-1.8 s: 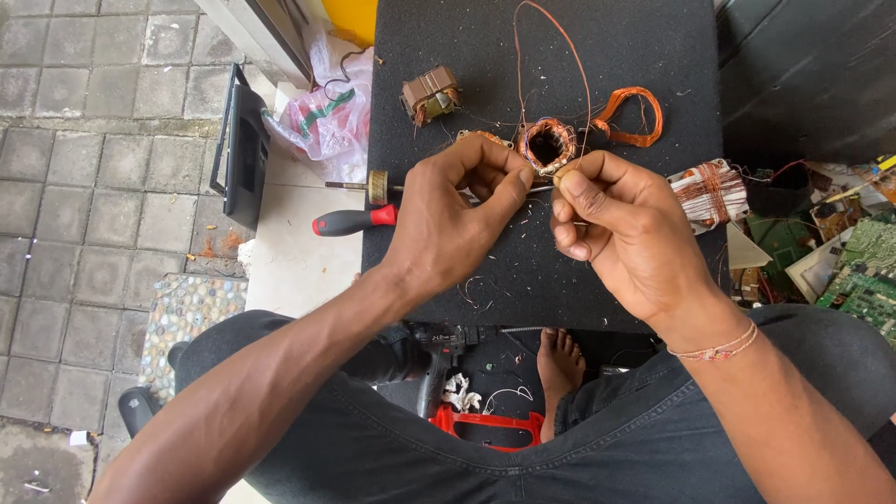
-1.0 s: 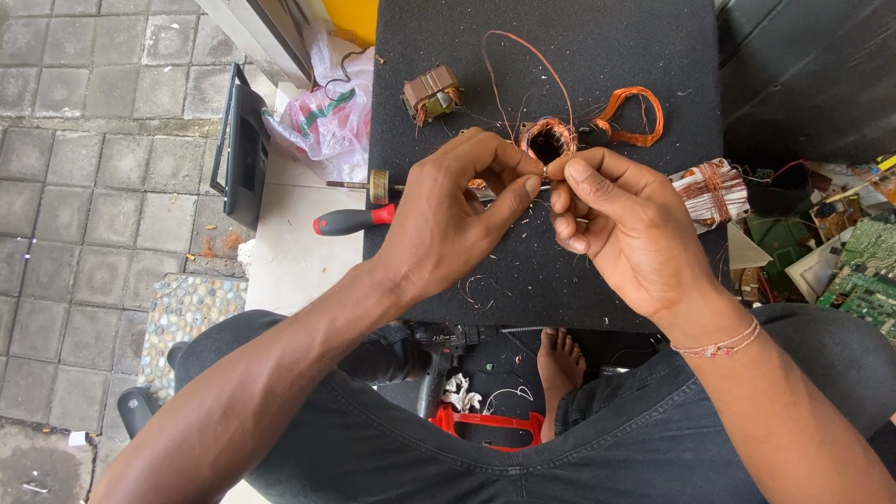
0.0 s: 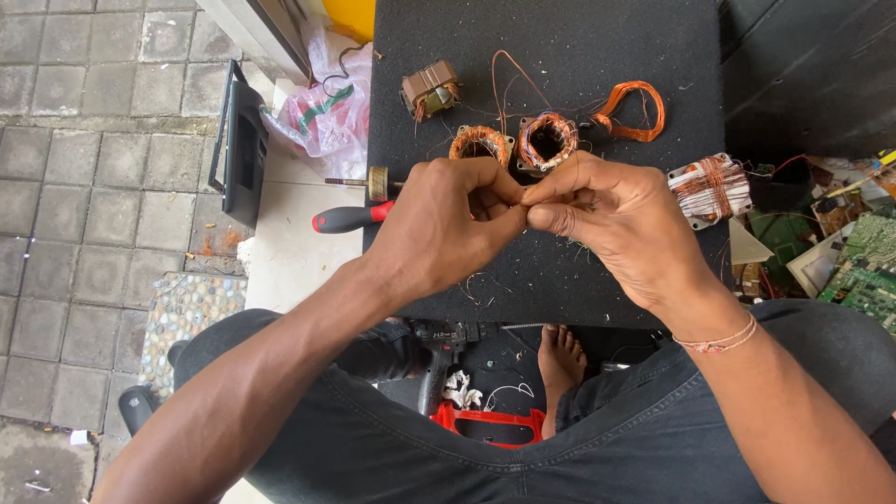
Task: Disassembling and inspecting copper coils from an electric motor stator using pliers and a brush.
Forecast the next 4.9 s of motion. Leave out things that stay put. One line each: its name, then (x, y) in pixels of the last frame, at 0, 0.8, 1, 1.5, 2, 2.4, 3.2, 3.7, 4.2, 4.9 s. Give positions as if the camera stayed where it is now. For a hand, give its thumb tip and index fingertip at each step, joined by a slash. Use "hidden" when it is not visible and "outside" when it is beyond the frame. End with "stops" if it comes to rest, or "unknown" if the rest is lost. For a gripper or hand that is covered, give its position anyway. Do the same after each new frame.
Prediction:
thin copper wire strand: (507, 59) (604, 41) (628, 35) (625, 44) (640, 51) (507, 86) (412, 151) hidden hidden hidden
left hand: (520, 209)/(522, 221) (531, 216)/(527, 228) (526, 222)/(527, 230) (522, 214)/(521, 225) (301, 39)/(319, 51) outside/(248, 14) (348, 36)/(397, 60) outside/(195, 35) (431, 153)/(407, 141) (477, 175)/(472, 171)
right hand: (531, 218)/(530, 197) (566, 182)/(565, 178) (577, 171)/(578, 163) (573, 163)/(565, 149) (673, 88)/(653, 122) (674, 90)/(652, 124) (476, 261)/(463, 250) (535, 179)/(547, 142) (480, 194)/(499, 146) (547, 159)/(533, 129)

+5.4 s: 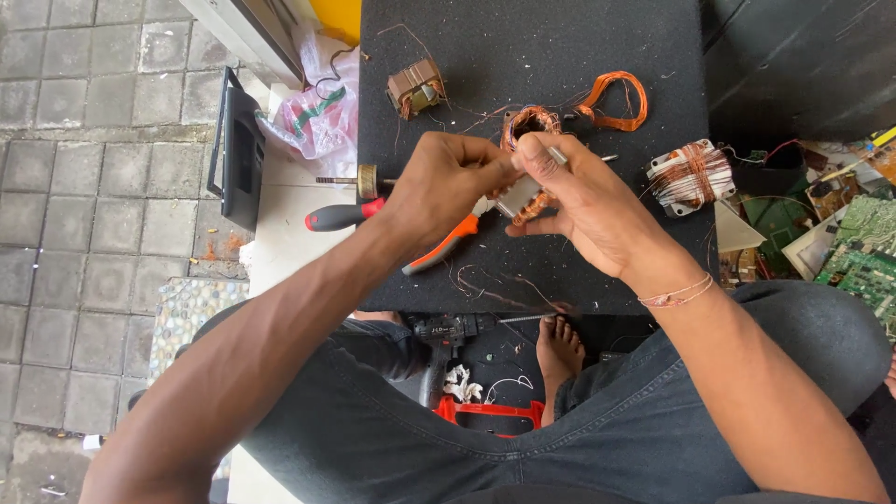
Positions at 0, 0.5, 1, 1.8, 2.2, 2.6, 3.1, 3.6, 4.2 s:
square stator with orange copper windings: (531, 190) (574, 154) (645, 128) (597, 126) (592, 123) (588, 130) (600, 127) (606, 118) (603, 120)
thin copper wire strand: (483, 119) (481, 121) (502, 63) (556, 144) (553, 163) (552, 168) (541, 167) (530, 168) (523, 157)
left hand: (515, 157)/(518, 175) (469, 105)/(437, 113) (435, 67)/(430, 123) (553, 149)/(504, 180) (554, 169)/(503, 213) (554, 175)/(490, 214) (535, 172)/(509, 234) (518, 174)/(505, 233) (511, 146)/(511, 203)
right hand: (525, 138)/(516, 144) (596, 106)/(559, 123) (686, 68)/(601, 111) (616, 111)/(601, 77) (629, 119)/(601, 68) (617, 109)/(596, 77) (646, 100)/(605, 78) (659, 91)/(615, 91) (656, 113)/(604, 96)

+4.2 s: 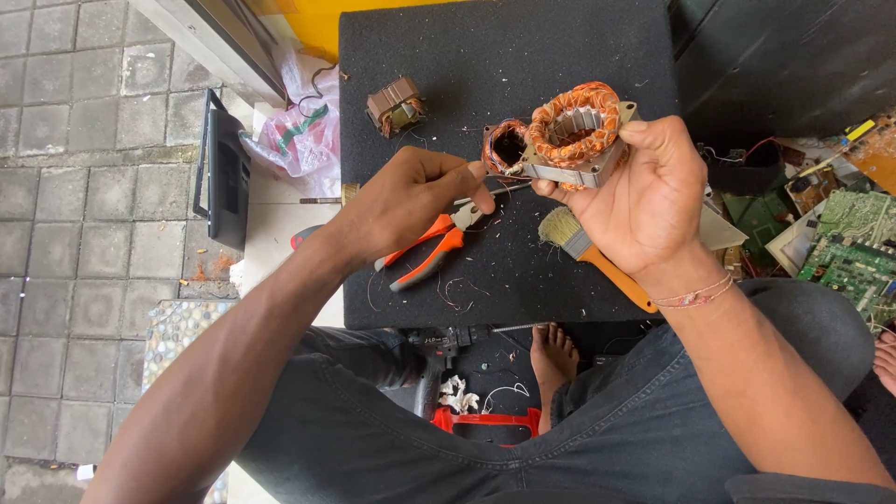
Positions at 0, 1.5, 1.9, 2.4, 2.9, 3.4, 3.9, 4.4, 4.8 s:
square stator with orange copper windings: (578, 134) (570, 133) (570, 135) (548, 156) (483, 235) (488, 216) (516, 195) (518, 207) (525, 199)
thin copper wire strand: (501, 174) (492, 171) (490, 172) (477, 167) (478, 146) (450, 111) (473, 65) (490, 93) (498, 123)
left hand: (489, 164)/(492, 219) (477, 163)/(483, 219) (476, 165)/(479, 220) (468, 159)/(461, 199) (475, 139)/(460, 172) (438, 98)/(448, 107) (470, 137)/(479, 122) (487, 168)/(507, 161) (493, 168)/(492, 162)
right hand: (629, 127)/(577, 112) (597, 143)/(579, 110) (601, 140)/(575, 111) (585, 167)/(550, 116) (491, 246)/(479, 197) (492, 234)/(480, 169) (523, 211)/(506, 153) (518, 206)/(500, 159) (564, 149)/(510, 148)

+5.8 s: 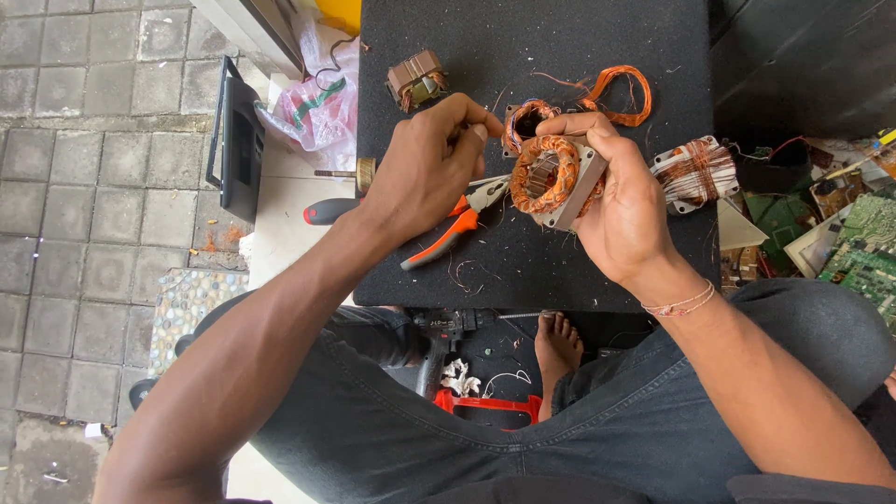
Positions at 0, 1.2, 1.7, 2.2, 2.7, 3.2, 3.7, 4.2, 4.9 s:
square stator with orange copper windings: (554, 179) (558, 170) (561, 168) (570, 147) (581, 124) (552, 139) (528, 189) (502, 209) (536, 173)
thin copper wire strand: (501, 101) (502, 140) (504, 149) (512, 174) (537, 191) (584, 29) (565, 65) (525, 146) (585, 38)
left hand: (473, 135)/(497, 140) (485, 139)/(498, 147) (491, 152)/(504, 160) (502, 171)/(498, 174) (527, 208)/(525, 208) (516, 182)/(503, 188) (514, 161)/(512, 157) (527, 150)/(514, 158) (507, 140)/(495, 153)
right hand: (596, 133)/(548, 131) (595, 149)/(549, 117) (598, 160)/(555, 114) (592, 150)/(577, 91) (588, 131)/(588, 70) (541, 164)/(549, 99) (525, 186)/(513, 146) (517, 212)/(503, 160) (576, 158)/(535, 106)

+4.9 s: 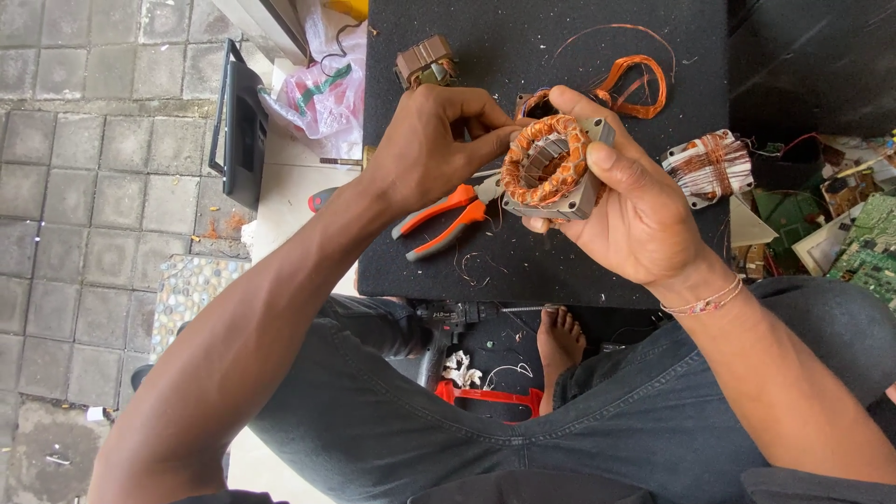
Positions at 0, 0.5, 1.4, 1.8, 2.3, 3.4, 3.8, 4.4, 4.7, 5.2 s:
square stator with orange copper windings: (553, 167) (573, 164) (677, 82) (737, 46) (773, 39) (693, 89) (683, 104) (641, 121) (631, 131) (614, 147)
thin copper wire strand: (609, 27) (605, 23) (583, 121) (594, 127) (595, 103) (517, 38) (576, 172) (570, 146) (556, 177) (526, 187)
left hand: (523, 132)/(510, 145) (531, 140)/(517, 158) (548, 156)/(549, 168) (544, 164)/(547, 191) (513, 169)/(512, 183) (575, 141)/(574, 36) (533, 108)/(524, 36) (566, 139)/(549, 136) (557, 147)/(550, 155) (547, 112)/(554, 132)
right hand: (597, 152)/(554, 97) (626, 149)/(571, 77) (739, 62)/(687, 18) (816, 38)/outside (860, 21)/outside (750, 88)/(718, 21) (737, 106)/(708, 36) (682, 131)/(658, 58) (669, 139)/(641, 66) (655, 156)/(623, 83)

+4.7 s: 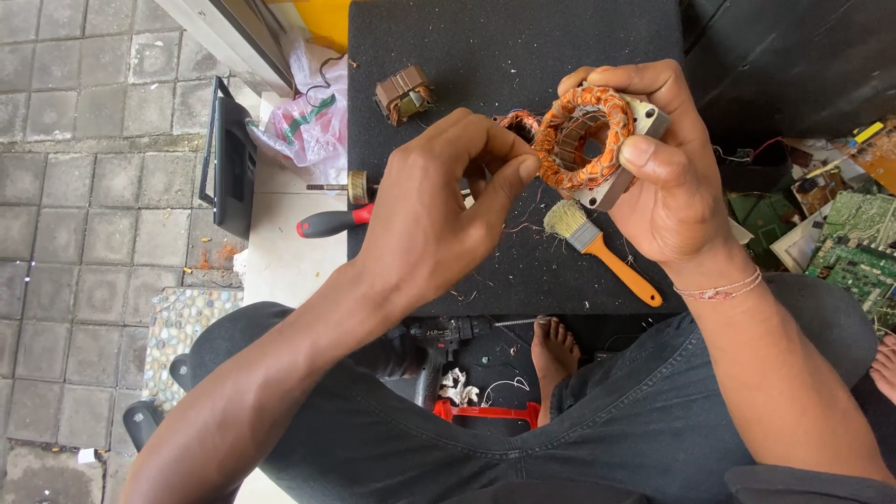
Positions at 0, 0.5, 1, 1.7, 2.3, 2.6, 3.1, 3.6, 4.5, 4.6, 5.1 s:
square stator with orange copper windings: (595, 143) (580, 158) (554, 187) (537, 211) (524, 219) (533, 204) (548, 189) (552, 177) (565, 131) (558, 137) (503, 208)
thin copper wire strand: (529, 189) (501, 199) (521, 132) (544, 164) (521, 159) (514, 156) (538, 189) (502, 151) (535, 197) (544, 199) (515, 162)
left hand: (528, 161)/(523, 169) (514, 130)/(524, 148) (519, 127)/(520, 135) (525, 157)/(521, 163) (496, 139)/(496, 157) (515, 154)/(503, 152) (531, 187)/(532, 189) (488, 154)/(499, 146) (519, 213)/(506, 220) (519, 214)/(516, 218) (498, 160)/(476, 169)
right hand: (628, 149)/(599, 84) (617, 164)/(584, 101) (582, 189)/(551, 131) (555, 204)/(526, 159) (548, 217)/(512, 170) (560, 201)/(517, 154) (569, 190)/(524, 139) (585, 172)/(541, 123) (583, 131)/(568, 82) (575, 136)/(559, 90) (509, 212)/(482, 171)

